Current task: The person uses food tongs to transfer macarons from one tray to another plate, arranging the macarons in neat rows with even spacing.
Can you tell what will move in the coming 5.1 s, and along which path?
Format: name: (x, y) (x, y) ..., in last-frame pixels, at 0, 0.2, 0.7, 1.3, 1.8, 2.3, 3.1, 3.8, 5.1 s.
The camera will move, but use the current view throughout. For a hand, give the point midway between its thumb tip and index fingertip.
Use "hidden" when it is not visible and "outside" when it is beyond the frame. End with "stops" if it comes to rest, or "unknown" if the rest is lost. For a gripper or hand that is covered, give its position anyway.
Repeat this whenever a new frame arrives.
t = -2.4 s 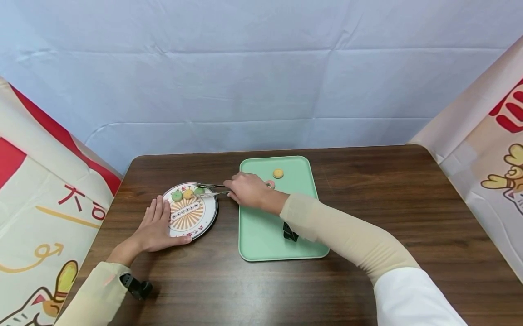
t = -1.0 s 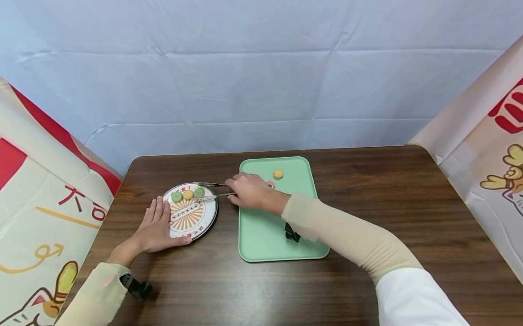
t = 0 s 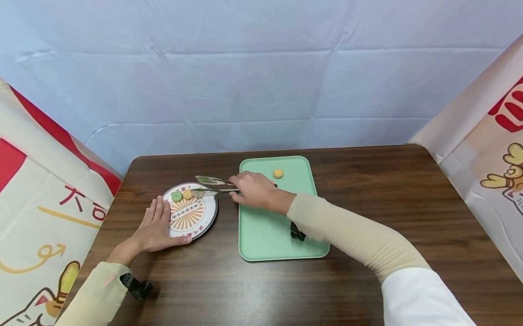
metal food tongs: (219, 187) (221, 185) (225, 184) (228, 184) (232, 182) (236, 181) (249, 178) (259, 177) (276, 176)
right hand: (238, 187) (239, 186) (242, 185) (245, 184) (250, 183) (254, 182) (267, 180) (277, 179) (294, 179)

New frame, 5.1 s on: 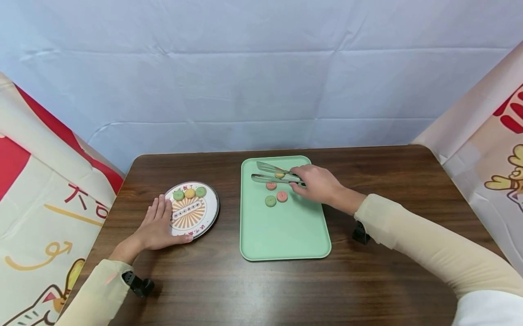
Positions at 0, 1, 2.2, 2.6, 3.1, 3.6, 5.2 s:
metal food tongs: (278, 176) (289, 175) stops
right hand: (296, 179) (308, 177) (315, 179) (315, 180) (314, 180) (311, 180) (310, 180)

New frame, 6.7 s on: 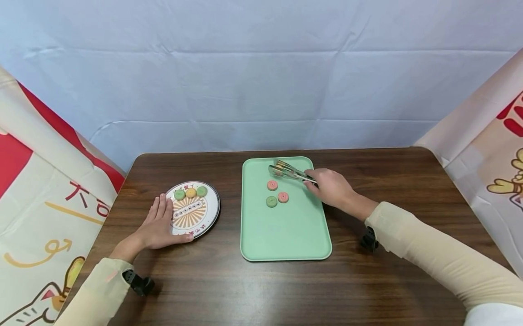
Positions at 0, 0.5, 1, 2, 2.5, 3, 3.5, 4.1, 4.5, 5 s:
metal food tongs: (293, 174) (286, 176) (282, 177) (272, 180) (264, 182) (257, 183) (250, 186) (242, 190) (236, 193) (228, 196)
yellow macaron: (279, 168) (273, 170) (269, 172) (258, 176) (249, 178) (241, 180) (234, 184) (227, 187) (220, 191) (212, 193)
right hand: (310, 179) (304, 181) (301, 182) (291, 185) (283, 185) (277, 187) (270, 190) (262, 194) (256, 196) (248, 198)

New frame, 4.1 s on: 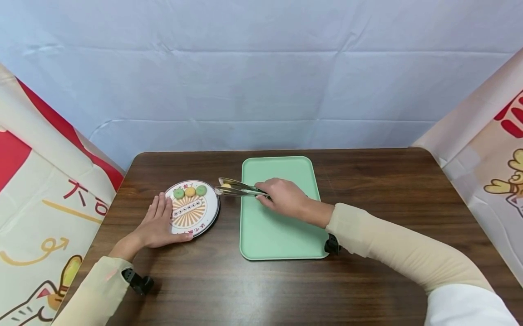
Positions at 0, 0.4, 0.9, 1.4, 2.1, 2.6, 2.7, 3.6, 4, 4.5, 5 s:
metal food tongs: (242, 189) (236, 193) (228, 195) (222, 197) (211, 201) (206, 203) (206, 203) (208, 203) (210, 205) (204, 204) (200, 203)
yellow macaron: (226, 187) (220, 190) (212, 192) (206, 194) (197, 199) (193, 202) (193, 202) (191, 204) (191, 204) (184, 202) (178, 203)
right hand: (261, 193) (256, 195) (248, 197) (241, 199) (232, 202) (228, 205) (227, 206) (231, 206) (234, 208) (227, 207) (223, 205)

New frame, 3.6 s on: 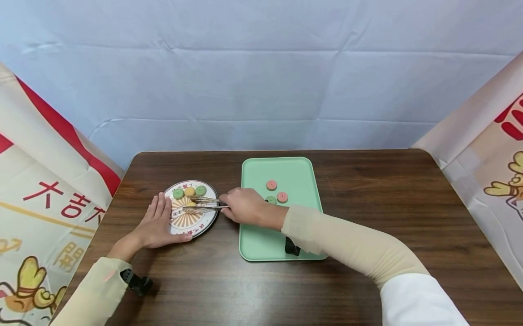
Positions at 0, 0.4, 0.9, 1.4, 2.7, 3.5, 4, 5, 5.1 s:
metal food tongs: (208, 204) (210, 206) (204, 205) (199, 203) (202, 203) (208, 204) (209, 205) (219, 197) (220, 197)
yellow macaron: (190, 205) (190, 205) (183, 203) (177, 203) stops
right hand: (230, 207) (234, 209) (226, 208) (222, 206) (224, 207) (234, 209) (233, 208) (241, 199) (243, 199)

